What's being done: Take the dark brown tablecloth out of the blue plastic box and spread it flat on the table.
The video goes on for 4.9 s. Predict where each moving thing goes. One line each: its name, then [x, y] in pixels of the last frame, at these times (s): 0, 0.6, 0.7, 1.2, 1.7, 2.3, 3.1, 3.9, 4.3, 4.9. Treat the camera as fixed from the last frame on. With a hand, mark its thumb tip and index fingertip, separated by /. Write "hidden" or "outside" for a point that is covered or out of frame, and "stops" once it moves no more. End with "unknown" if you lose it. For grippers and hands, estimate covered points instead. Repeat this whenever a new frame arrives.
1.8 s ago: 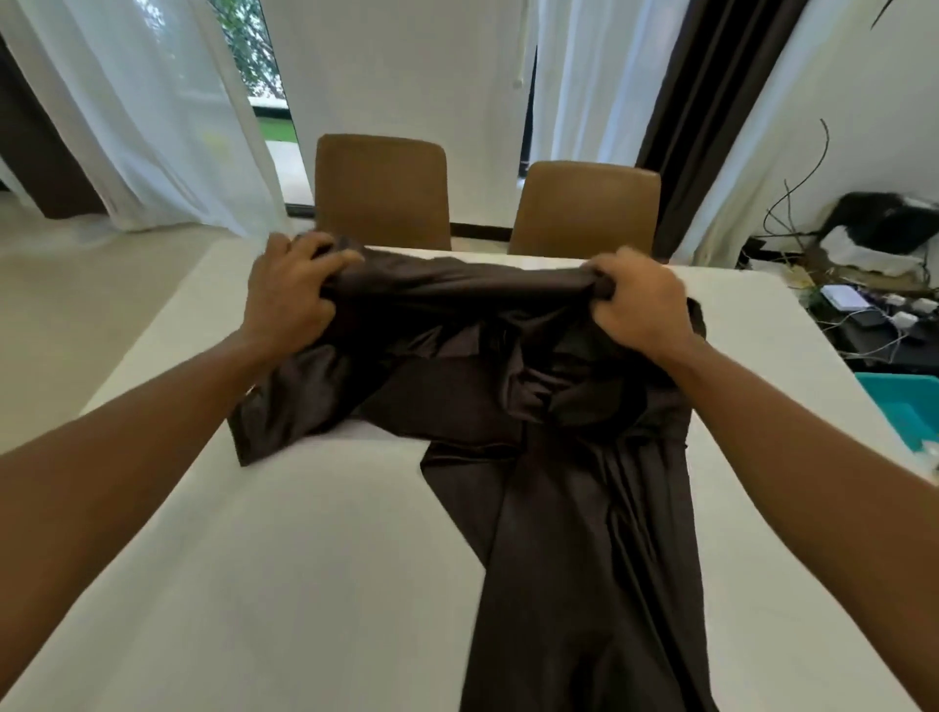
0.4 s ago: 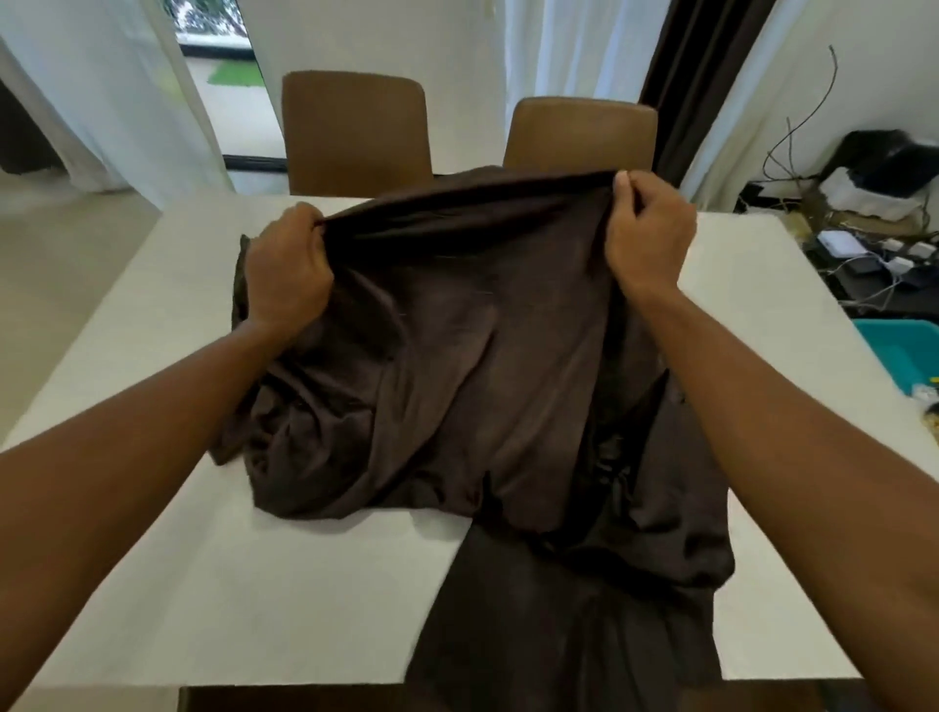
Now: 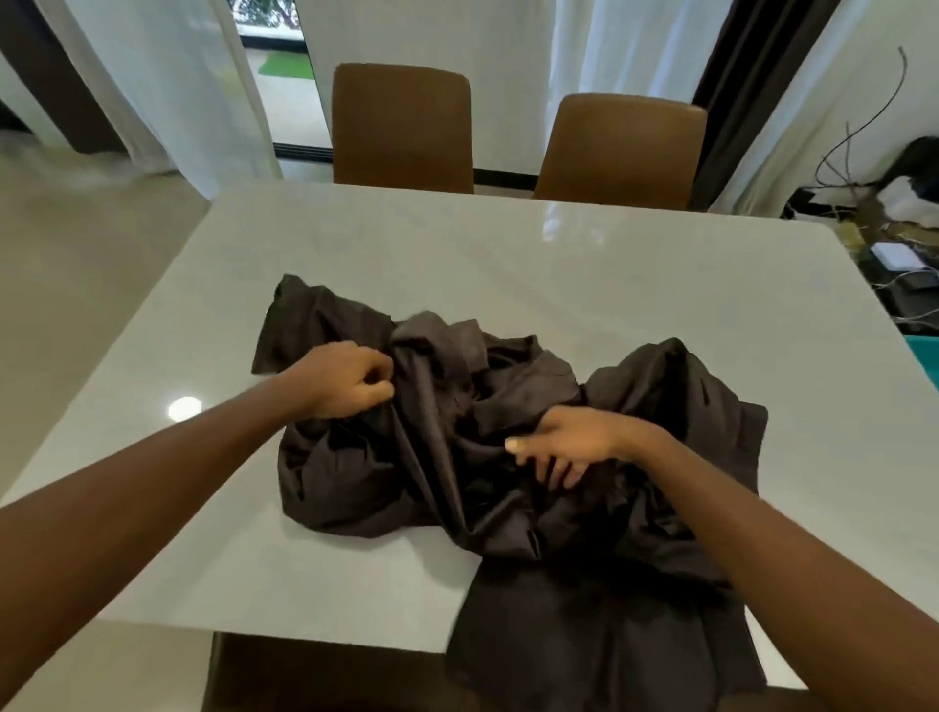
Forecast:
dark brown tablecloth: [521, 470] [522, 445] [524, 436] [522, 391] [535, 413] [524, 411] [510, 417] [503, 412] [535, 396] [543, 416]
left hand: [392, 382]/[369, 391] [428, 291]/[433, 292] [396, 238]/[400, 238] [466, 236]/[458, 212] [552, 410]/[534, 366] [444, 421]/[440, 377] [588, 372]/[554, 363] [583, 360]/[567, 375] [570, 480]/[560, 432] [494, 418]/[485, 396]
right hand: [510, 451]/[531, 475] [552, 303]/[553, 316] [570, 257]/[570, 277] [596, 275]/[607, 259] [629, 360]/[632, 363] [699, 285]/[711, 273] [553, 459]/[553, 460] [727, 351]/[714, 354] [784, 273]/[774, 283] [644, 422]/[647, 424]

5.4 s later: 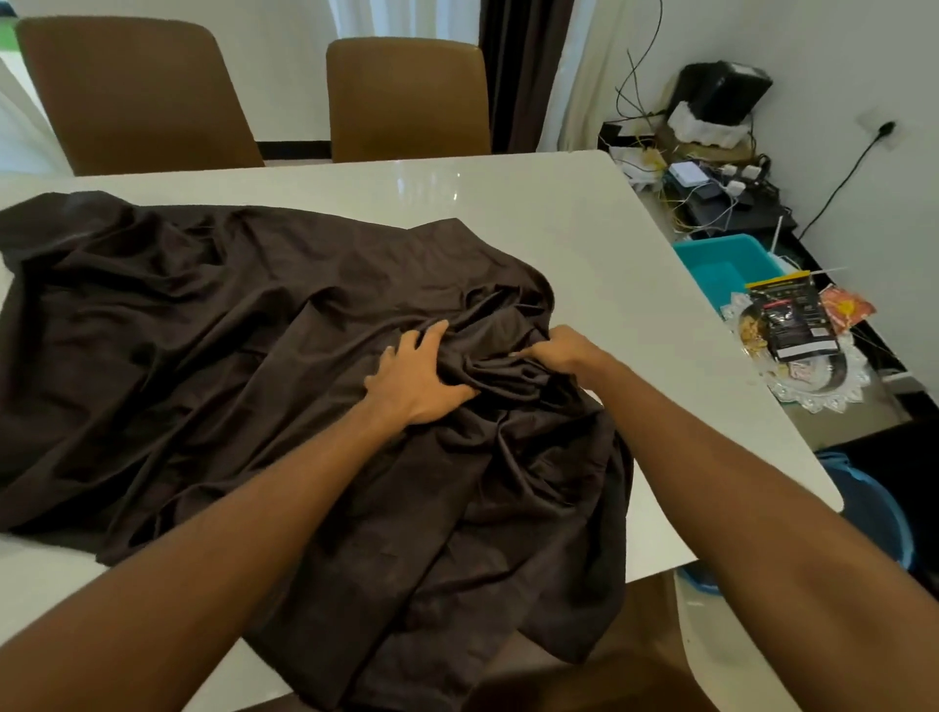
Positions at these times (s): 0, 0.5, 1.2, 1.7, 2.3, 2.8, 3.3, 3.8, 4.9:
dark brown tablecloth: [330, 404] [359, 383] [429, 367] [448, 346] [500, 339] [472, 331] [447, 352] [443, 346] [411, 325]
left hand: [483, 388]/[442, 323] [495, 370]/[470, 324] [482, 282]/[449, 270] [566, 353]/[546, 324] [652, 434]/[644, 377] [568, 405]/[606, 378] [541, 438]/[565, 392] [470, 295]/[497, 265] [391, 341]/[408, 330]
right hand: [510, 355]/[536, 351] [625, 252]/[641, 243] [728, 274]/[755, 251] [662, 428]/[654, 410] [662, 494]/[668, 459] [823, 541]/[809, 533] [682, 488]/[673, 472] [770, 517]/[763, 522] [751, 515]/[741, 506]

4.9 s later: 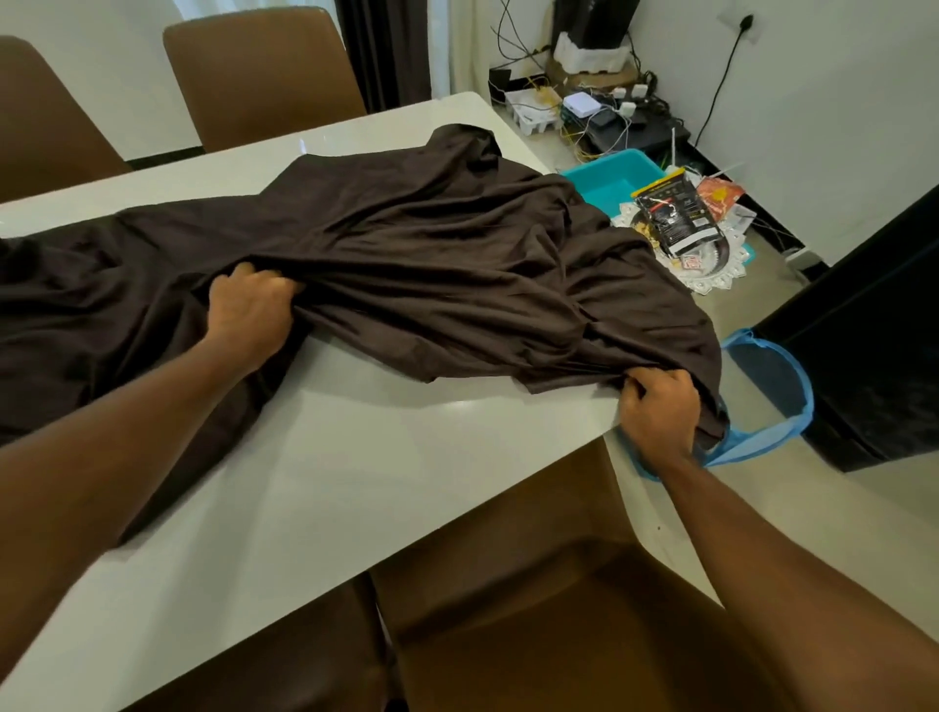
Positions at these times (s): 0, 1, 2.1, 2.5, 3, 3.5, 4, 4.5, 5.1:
dark brown tablecloth: [286, 286] [299, 311] [185, 367] [74, 461] [136, 432] outside outside outside outside
left hand: [275, 308]/[292, 294] [415, 340]/[422, 338] outside outside outside outside outside outside outside
right hand: [637, 383]/[631, 380] [632, 445]/[639, 451] [29, 532]/[28, 511] outside outside outside outside outside outside

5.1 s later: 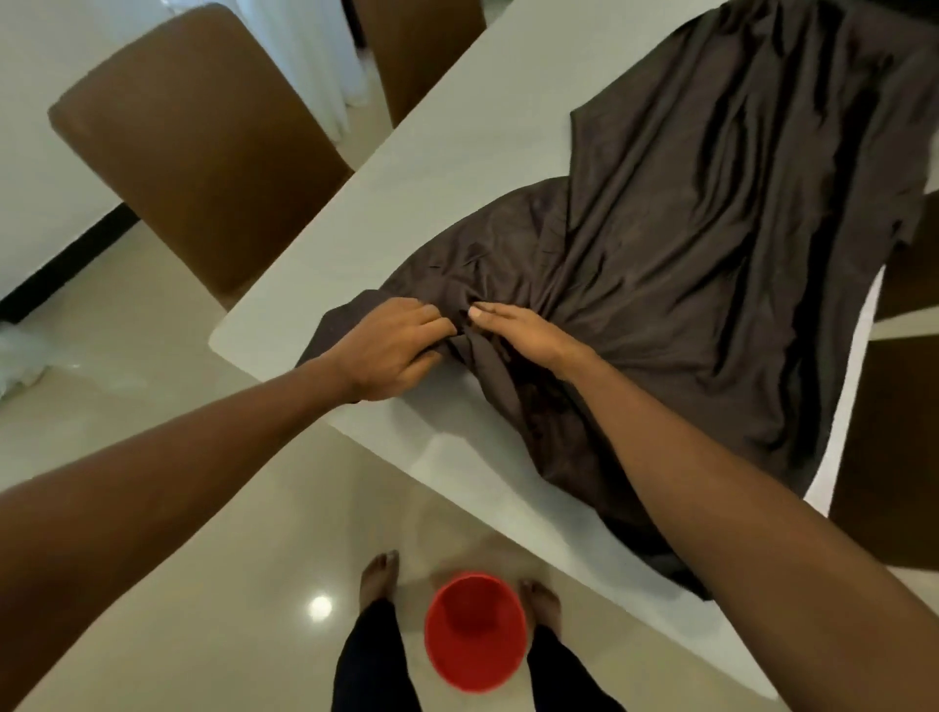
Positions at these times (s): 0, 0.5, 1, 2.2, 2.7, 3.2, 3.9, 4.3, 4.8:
dark brown tablecloth: [690, 264] [559, 266] [511, 289] [564, 316] [601, 333] [672, 352] [635, 358] [639, 366] [643, 363]
left hand: [443, 347]/[443, 338] [328, 327]/[326, 343] [255, 461]/[260, 433] [451, 515]/[464, 465] [612, 593]/[620, 574] [654, 544]/[660, 555] [656, 532]/[657, 526] [656, 547]/[615, 556] [659, 673]/[698, 609]
right hand: [465, 315]/[469, 312] [392, 417]/[414, 346] [391, 423]/[396, 421] [559, 567]/[547, 524] [638, 583]/[676, 537] [623, 528]/[680, 506] [662, 537]/[662, 503] [855, 584]/[802, 551] [800, 634]/[828, 622]

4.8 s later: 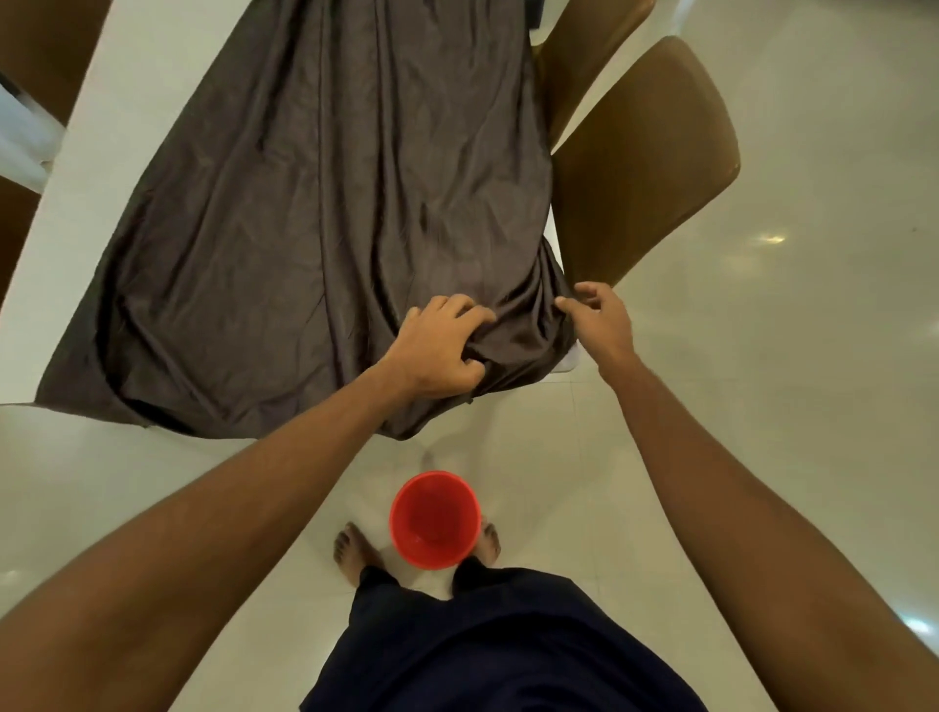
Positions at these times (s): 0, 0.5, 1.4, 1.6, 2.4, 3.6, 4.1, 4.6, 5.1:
dark brown tablecloth: [352, 176] [371, 181] [377, 181] [380, 186] [367, 185] [166, 107] [253, 115] [184, 100] [217, 82]
left hand: [477, 364]/[488, 321] [532, 320]/[506, 300] [530, 329]/[507, 308] [524, 337]/[499, 318] [285, 329]/[268, 294] outside [105, 203]/[110, 170] [21, 201]/[34, 208] [71, 59]/[90, 49]
right hand: [555, 301]/[573, 289] [639, 330]/[629, 319] [633, 337]/[616, 337] [662, 384]/[653, 394] [420, 319]/[430, 302] [14, 236]/[66, 209] [130, 134]/[171, 118] [27, 138]/[78, 118] [101, 95]/[111, 76]

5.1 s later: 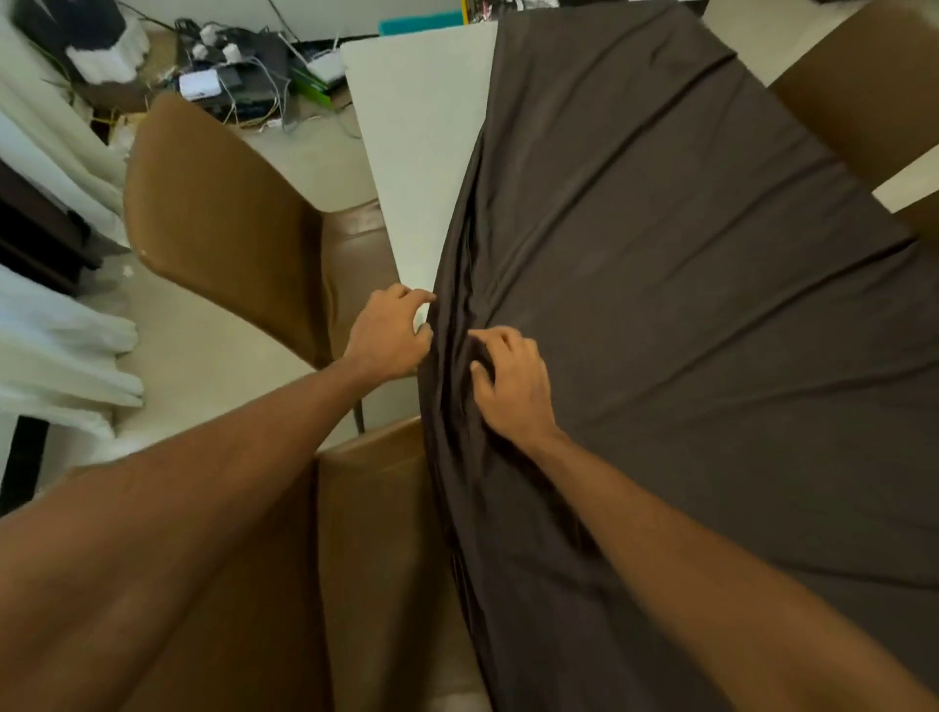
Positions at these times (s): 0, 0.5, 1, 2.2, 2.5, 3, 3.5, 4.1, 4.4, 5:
dark brown tablecloth: [675, 330] [627, 247] [579, 223] [599, 321] [547, 318] [541, 254] [555, 175] [496, 115] [479, 97] [462, 72]
left hand: [423, 323]/[427, 299] [444, 206]/[444, 190] [378, 216]/[369, 187] [309, 376]/[337, 347] [249, 357]/[286, 344] [299, 229]/[326, 225] [394, 128]/[416, 118] [415, 102]/[415, 103] [384, 94]/[388, 99] [400, 61]/[411, 67]
right hand: [477, 363]/[476, 332] [459, 213]/[477, 189] [392, 215]/[420, 187] [373, 369]/[425, 311] [358, 361]/[427, 318] [392, 241]/[434, 244] [389, 127]/[433, 131] [414, 100]/[449, 116] [370, 114]/[409, 109] [393, 96]/[378, 96]

